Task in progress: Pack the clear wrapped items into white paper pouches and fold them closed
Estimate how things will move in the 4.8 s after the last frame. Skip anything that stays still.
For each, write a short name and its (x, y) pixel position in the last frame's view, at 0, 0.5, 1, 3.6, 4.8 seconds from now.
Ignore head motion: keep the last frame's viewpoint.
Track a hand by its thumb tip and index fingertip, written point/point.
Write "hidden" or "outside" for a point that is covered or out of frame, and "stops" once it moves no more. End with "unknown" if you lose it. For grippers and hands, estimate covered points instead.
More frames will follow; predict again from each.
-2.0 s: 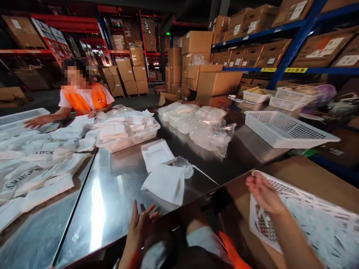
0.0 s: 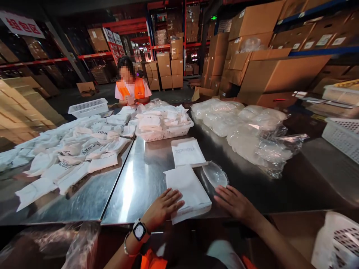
clear oval wrapped item: (215, 176) (215, 176) (215, 176) (215, 176) (206, 172)
left hand: (176, 210)/(185, 203) (175, 215)/(180, 199) (167, 195)/(172, 202) unknown
right hand: (229, 202)/(217, 199) (206, 204)/(196, 201) (202, 189)/(203, 199) (262, 155)/(259, 153) (216, 174)/(205, 177)

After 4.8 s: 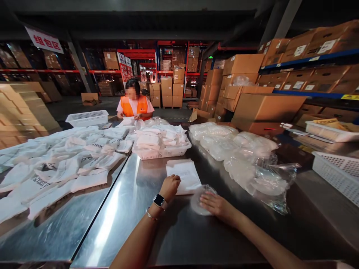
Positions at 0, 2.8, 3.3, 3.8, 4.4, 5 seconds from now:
white paper pouch: (184, 176) (211, 236) (213, 236) (212, 238) (207, 239) (194, 248)
left hand: (176, 183)/(181, 184) (182, 246)/(184, 229) (200, 252)/(210, 244) (189, 242)/(197, 242) (186, 203)/(185, 211) outside/(197, 250)

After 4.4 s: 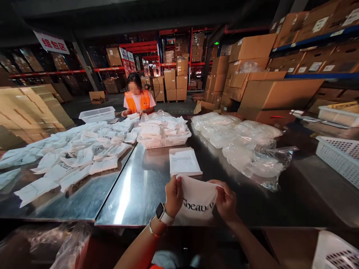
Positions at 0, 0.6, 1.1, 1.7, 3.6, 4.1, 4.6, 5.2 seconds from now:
white paper pouch: (197, 203) (189, 212) (188, 199) (188, 200) hidden hidden hidden hidden
white paper pouch: (185, 161) (185, 161) (185, 161) (185, 161) (185, 161) (185, 161) (185, 162) (195, 175)
clear oval wrapped items: hidden hidden hidden hidden hidden hidden (261, 170) (233, 190)
left hand: (180, 176)/(181, 184) (184, 233)/(192, 214) (185, 217)/(192, 211) (175, 193)/(173, 204) (179, 168)/(181, 167) (177, 171)/(181, 171) (180, 171)/(184, 173) (192, 187)/(191, 191)
right hand: (218, 184)/(209, 183) (203, 222)/(195, 219) (204, 204)/(198, 205) (203, 198)/(202, 207) (228, 191)/(228, 197) (263, 171)/(257, 164) (260, 176)/(259, 176) (233, 193)/(227, 185)

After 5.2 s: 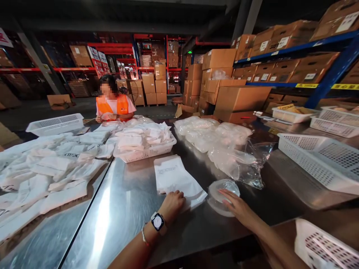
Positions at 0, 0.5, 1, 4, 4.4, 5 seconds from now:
white paper pouch: (186, 188) (186, 189) (183, 182) hidden (191, 222) (188, 223)
clear oval wrapped items: (223, 197) (228, 208) (225, 231) hidden hidden hidden
left hand: (182, 202)/(182, 205) (183, 202)/(183, 206) (179, 194)/(182, 193) unknown
right hand: (224, 200)/(217, 191) (222, 194)/(219, 193) (233, 246)/(223, 228) unknown

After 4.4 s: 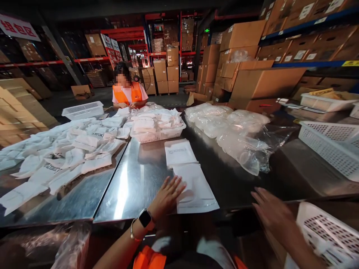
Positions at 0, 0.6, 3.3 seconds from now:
left hand: (173, 196)/(185, 186) (178, 190)/(182, 199) (174, 162)/(176, 164)
right hand: (252, 200)/(248, 191) (212, 192)/(208, 197) (238, 156)/(236, 155)

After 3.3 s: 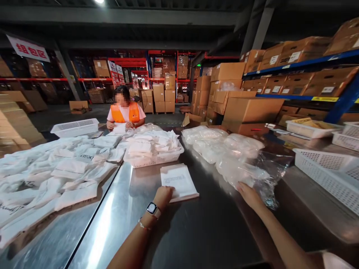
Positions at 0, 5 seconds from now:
white paper pouch: (179, 182) (213, 214)
left hand: (171, 192)/(172, 195) (198, 221)/(196, 235)

